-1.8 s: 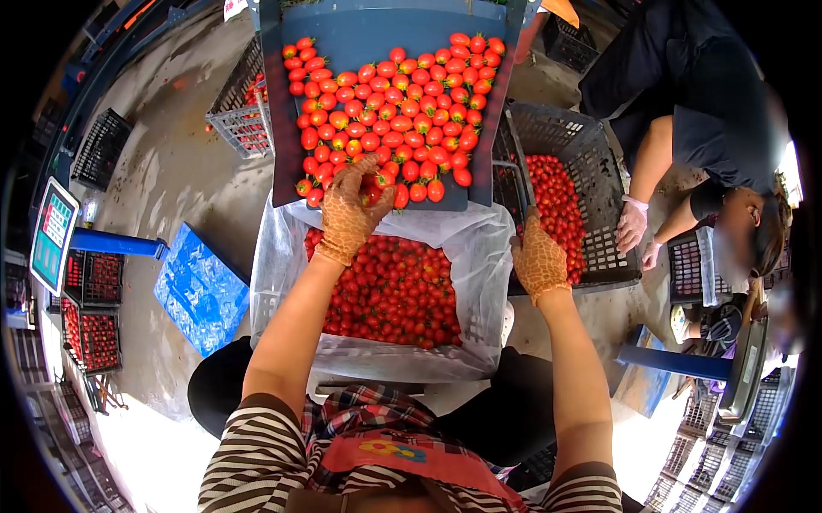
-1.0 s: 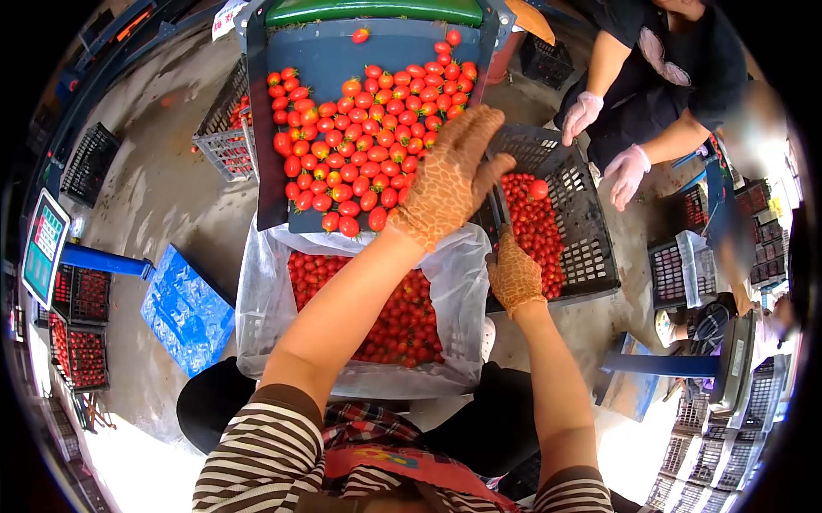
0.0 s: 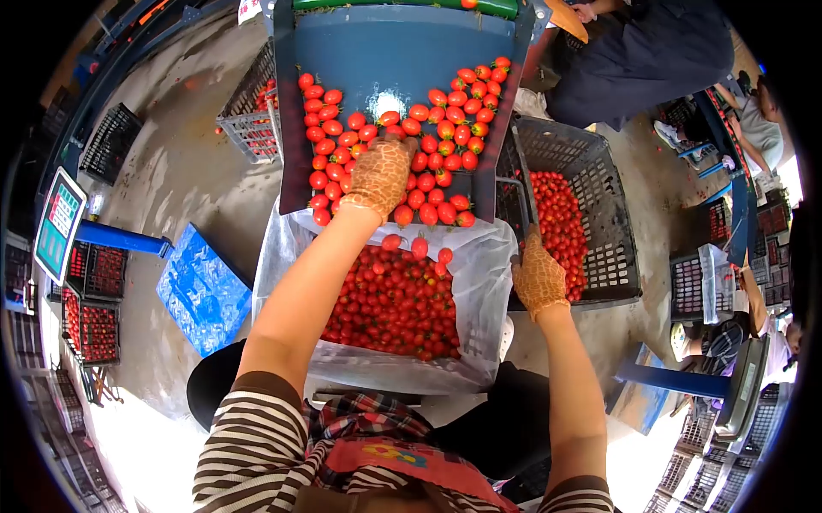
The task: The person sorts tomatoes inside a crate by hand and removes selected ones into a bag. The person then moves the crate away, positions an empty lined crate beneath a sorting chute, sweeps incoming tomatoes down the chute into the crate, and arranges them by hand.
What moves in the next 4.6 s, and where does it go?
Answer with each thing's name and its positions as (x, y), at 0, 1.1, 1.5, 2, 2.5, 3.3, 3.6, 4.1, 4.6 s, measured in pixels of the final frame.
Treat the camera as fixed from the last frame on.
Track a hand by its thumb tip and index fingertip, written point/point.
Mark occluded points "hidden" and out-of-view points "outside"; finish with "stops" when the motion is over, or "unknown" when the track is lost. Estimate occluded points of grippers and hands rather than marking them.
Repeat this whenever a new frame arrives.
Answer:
metal gate lever with red knob: (524, 218) (527, 217) (527, 218) (530, 217) (525, 217) (547, 170) stops
left hand: (405, 160)/(407, 147) (477, 190)/(478, 181) (465, 219)/(467, 200) (495, 108)/(501, 88) (472, 165)/(467, 143) (362, 292)/(357, 274) (420, 298)/(395, 270) (406, 326)/(414, 319) (404, 255)/(397, 250)
right hand: (516, 258)/(535, 226) (519, 258)/(538, 229) (518, 258)/(537, 229) (521, 255)/(537, 228) (519, 254)/(533, 235) (501, 207)/(531, 198) (485, 260)/(510, 248) stops

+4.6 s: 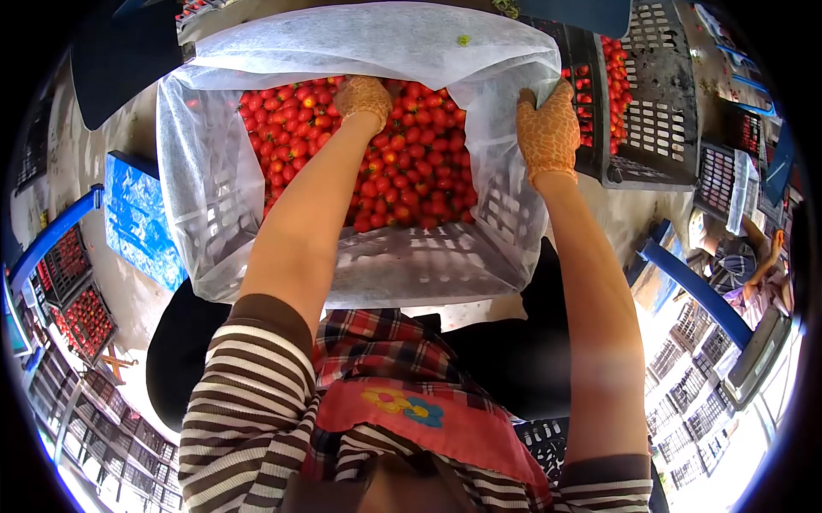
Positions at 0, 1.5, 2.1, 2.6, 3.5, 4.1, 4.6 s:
left hand: (380, 84)/(367, 78) (392, 226)/(390, 221) (418, 229)/(407, 228) (437, 233)/(426, 228) (430, 238)/(423, 235) (597, 205)/(605, 155) (103, 67)/(113, 34)
right hand: (526, 93)/(558, 83) (524, 92)/(552, 90) (525, 92)/(552, 90) (524, 91)/(554, 88) (528, 93)/(558, 88) (530, 86)/(562, 68) (716, 69)/(723, 72)

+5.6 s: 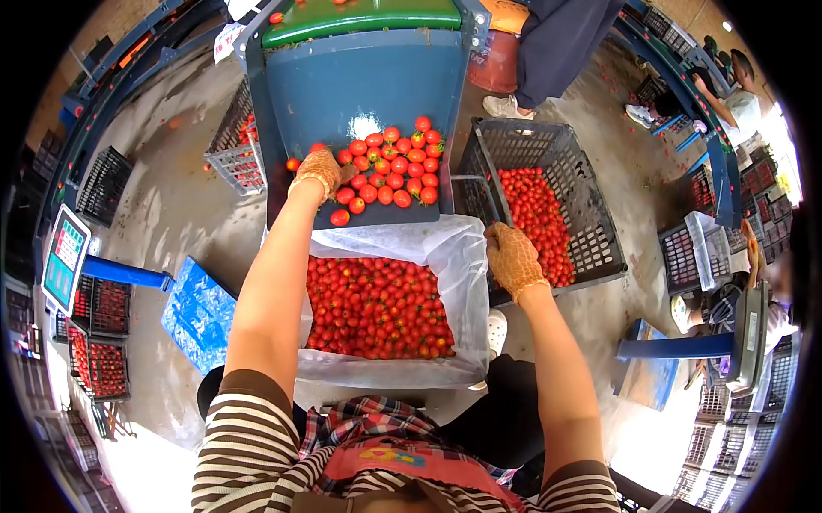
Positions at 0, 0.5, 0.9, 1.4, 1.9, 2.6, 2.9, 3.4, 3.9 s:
small handful of cherry tomatoes: hidden (331, 175) (340, 165) (407, 147) (558, 169) hidden hidden hidden hidden
left hand: (351, 168)/(329, 159) (346, 171)/(342, 171) (362, 160)/(352, 147) (416, 166)/(416, 160) (515, 132)/(503, 99) (346, 167)/(328, 151) (435, 201)/(429, 174) (348, 248)/(338, 236) (412, 306)/(395, 281)
right hand: (492, 242)/(490, 236) (488, 248)/(487, 239) (489, 245)/(488, 237) (489, 241)/(486, 238) (489, 241)/(488, 237) (486, 249)/(486, 243) (486, 249)/(485, 246) (493, 218)/(494, 209) (495, 209)/(502, 192)

